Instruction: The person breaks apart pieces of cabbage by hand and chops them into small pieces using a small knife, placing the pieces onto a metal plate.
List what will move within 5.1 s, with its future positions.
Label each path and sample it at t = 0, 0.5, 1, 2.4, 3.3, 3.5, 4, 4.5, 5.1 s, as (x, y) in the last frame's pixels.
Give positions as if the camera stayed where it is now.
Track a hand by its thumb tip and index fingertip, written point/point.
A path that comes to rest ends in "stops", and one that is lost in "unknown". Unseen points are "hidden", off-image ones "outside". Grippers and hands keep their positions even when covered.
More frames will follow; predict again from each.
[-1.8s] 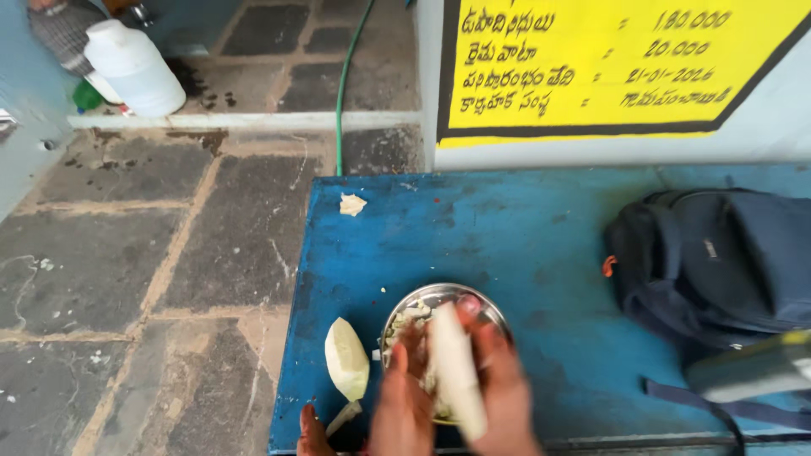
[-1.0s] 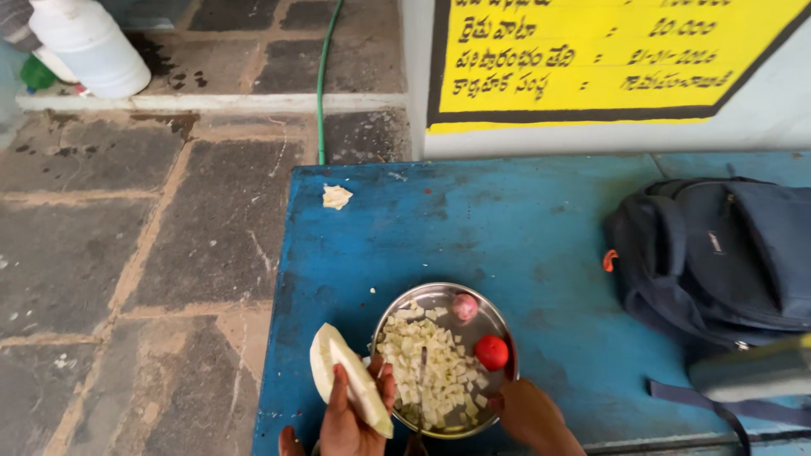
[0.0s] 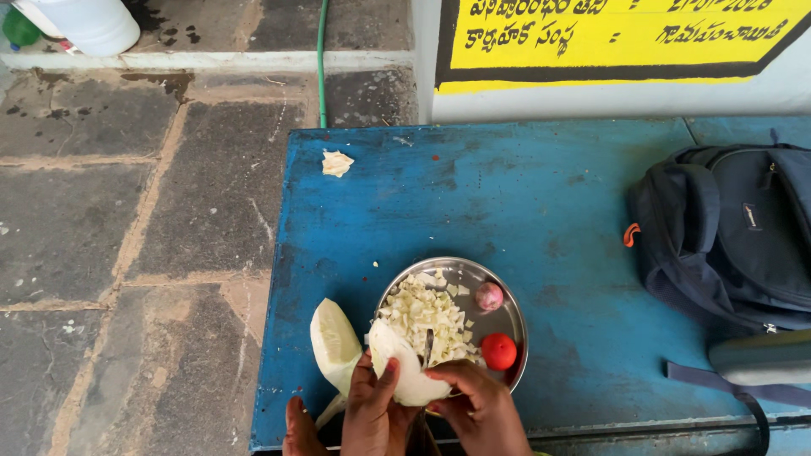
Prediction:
pale cabbage wedge: (405, 367) (404, 363) (400, 353) (402, 365) (388, 360) (375, 358) (399, 364) (404, 370) (406, 371)
left hand: (389, 362)/(386, 340) (411, 370)/(390, 351) (413, 360)/(392, 342) (417, 369)/(406, 355) (408, 361)/(393, 352) (393, 358)/(388, 346) (413, 368)/(408, 349) (413, 371)/(408, 346) (420, 393)/(392, 334)
right hand: (437, 409)/(428, 375) (445, 394)/(436, 364) (435, 389)/(432, 362) (436, 410)/(434, 367) (438, 384)/(432, 367) (444, 385)/(441, 352) (429, 419)/(432, 379) (432, 409)/(434, 367) (433, 400)/(430, 371)

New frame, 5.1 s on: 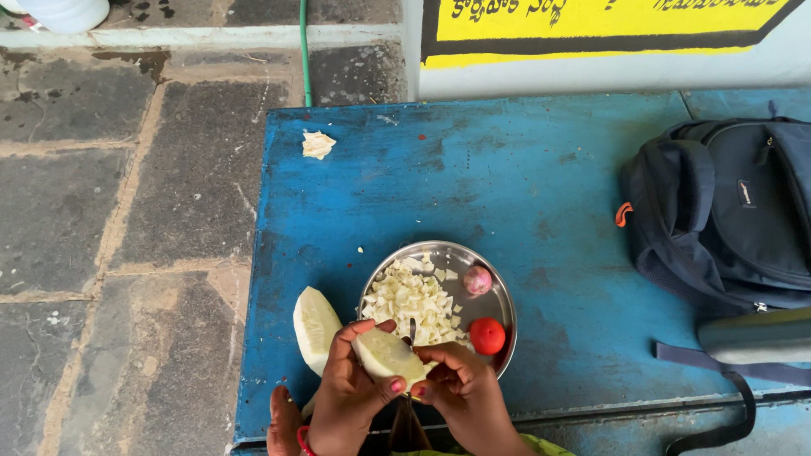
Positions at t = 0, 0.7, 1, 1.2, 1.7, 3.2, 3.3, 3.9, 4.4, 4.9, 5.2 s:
pale cabbage wedge: (389, 358) (378, 344) (378, 361) (374, 345) (386, 368) (380, 358) (375, 351) (375, 358) (392, 367) (388, 349) (383, 363)
left hand: (402, 381)/(374, 321) (402, 354)/(395, 333) (399, 365)/(389, 347) (397, 354)/(387, 337) (387, 374)/(381, 341) (404, 370)/(389, 340) (402, 364)/(386, 334) (392, 380)/(380, 336) (407, 394)/(402, 348) (421, 364)/(401, 328) (409, 370)/(391, 342)
right hand: (418, 387)/(414, 357) (418, 360)/(418, 343) (416, 374)/(415, 358) (418, 354)/(419, 338) (444, 352)/(450, 335) (415, 374)/(414, 351) (419, 363)/(415, 339) (463, 347)/(459, 329) (409, 406)/(415, 352) (426, 365)/(421, 335) (420, 373)/(416, 352)

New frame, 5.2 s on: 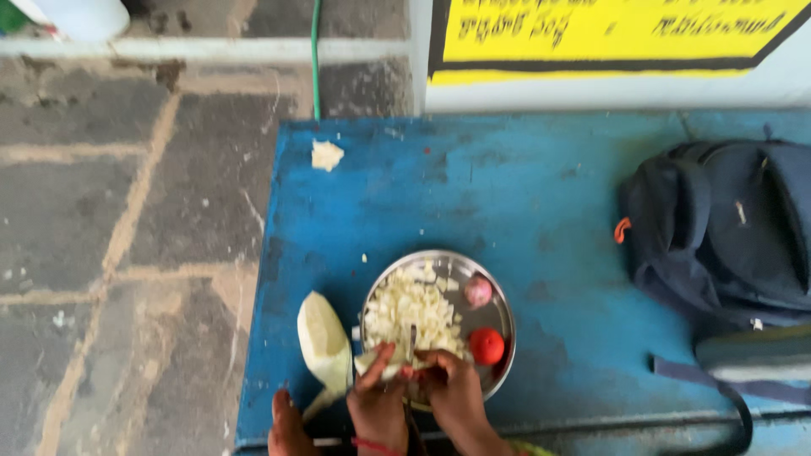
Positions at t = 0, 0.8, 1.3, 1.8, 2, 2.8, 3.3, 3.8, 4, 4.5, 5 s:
pale cabbage wedge: (384, 362) (379, 352) (398, 370) (401, 342) (395, 342) (394, 361) (374, 348) (401, 368) (405, 372) (407, 353) (408, 348)
left hand: (409, 369)/(392, 342) (393, 372)/(380, 338) (412, 396)/(407, 357) (417, 359)/(403, 324) (412, 356)/(396, 326) (412, 367)/(392, 342) (398, 360)/(379, 333) (416, 391)/(411, 349) (419, 394)/(416, 354) (424, 365)/(412, 335) (418, 352)/(404, 327)
right hand: (421, 373)/(417, 352) (445, 350)/(441, 324) (410, 408)/(414, 353) (430, 361)/(423, 330) (428, 355)/(424, 328) (428, 369)/(419, 341) (437, 352)/(434, 319) (420, 417)/(420, 345) (414, 412)/(418, 342) (432, 374)/(425, 337) (429, 355)/(428, 333)

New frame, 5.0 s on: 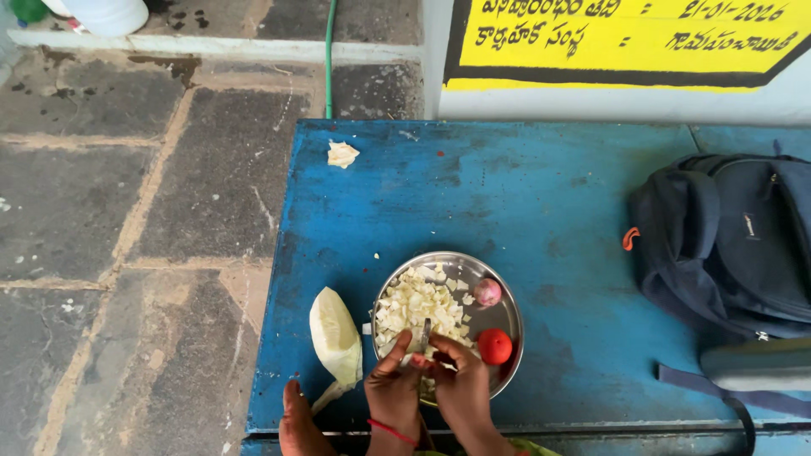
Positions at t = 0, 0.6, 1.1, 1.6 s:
pale cabbage wedge: (413, 357) (394, 351) (406, 367) (411, 372)
left hand: (422, 362)/(409, 337) (408, 360)/(402, 332) (410, 372)/(416, 347) (417, 385)/(414, 347)
right hand: (434, 364)/(433, 343) (458, 346)/(456, 323) (422, 397)/(435, 346) (418, 397)/(429, 353)

